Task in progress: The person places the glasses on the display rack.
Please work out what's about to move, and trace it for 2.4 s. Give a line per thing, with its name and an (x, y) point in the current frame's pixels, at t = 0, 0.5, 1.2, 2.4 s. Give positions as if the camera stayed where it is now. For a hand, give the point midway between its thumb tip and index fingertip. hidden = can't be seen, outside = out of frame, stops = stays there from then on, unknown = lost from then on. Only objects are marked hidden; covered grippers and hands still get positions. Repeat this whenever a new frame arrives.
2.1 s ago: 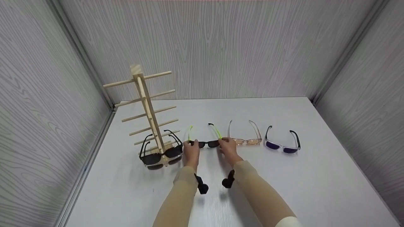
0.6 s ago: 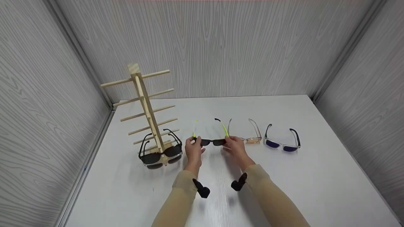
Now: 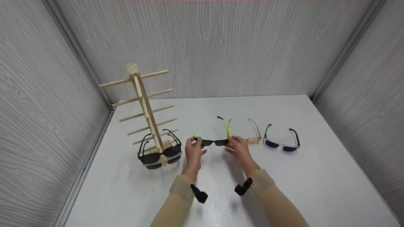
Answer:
black sunglasses with neon yellow arms: (213, 141) (215, 141) (215, 142) (202, 145)
left hand: (197, 134) (197, 135) (196, 137) (182, 145)
right hand: (226, 134) (227, 134) (228, 133) (215, 132)

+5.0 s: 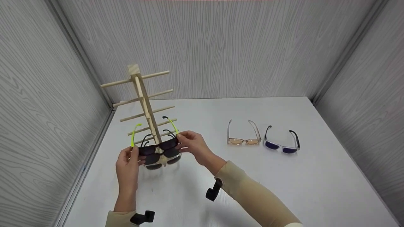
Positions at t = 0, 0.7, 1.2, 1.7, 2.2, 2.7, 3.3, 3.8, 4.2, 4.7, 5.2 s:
left hand: (134, 143) (135, 142) (132, 147) (139, 155) (152, 158) (162, 161) (173, 161) (180, 161) (189, 161) (197, 160) (210, 153)
right hand: (174, 134) (175, 133) (179, 134) (185, 140) (192, 146) (203, 147) (217, 148) (229, 150) (241, 149) (251, 149) (260, 150)

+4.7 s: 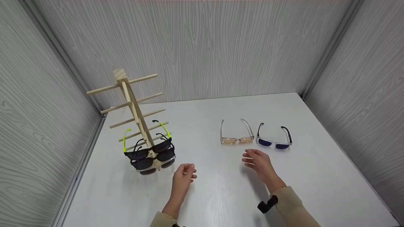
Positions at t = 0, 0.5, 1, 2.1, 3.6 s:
left hand: (191, 161) (203, 154) (208, 151) (213, 142) (221, 134)
right hand: (244, 147) (253, 147) (257, 147) (255, 140) (248, 133)

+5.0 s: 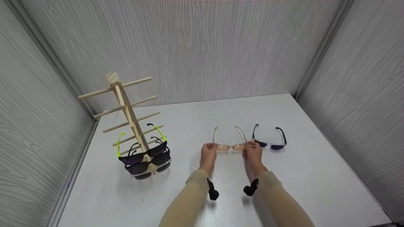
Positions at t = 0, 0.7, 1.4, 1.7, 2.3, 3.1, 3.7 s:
clear-framed glasses with orange lenses: (230, 146) (227, 147) (223, 148) (223, 149) (219, 152) (216, 148) (210, 145)
left hand: (213, 141) (208, 141) (204, 143) (203, 145) (199, 147) (194, 144) (187, 141)
right hand: (244, 139) (240, 140) (238, 140) (237, 142) (235, 143) (233, 139) (229, 133)

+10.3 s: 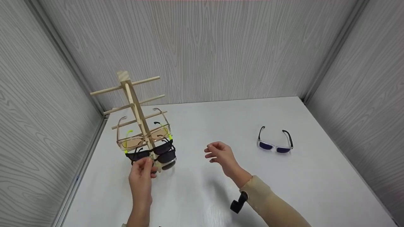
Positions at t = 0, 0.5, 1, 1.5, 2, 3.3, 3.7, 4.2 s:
left hand: (148, 155) (168, 156) (185, 156) (201, 155) (214, 153) (246, 148) (247, 145) (250, 140)
right hand: (205, 144) (216, 148) (227, 151) (238, 155) (252, 155) (283, 154) (288, 150) (289, 147)

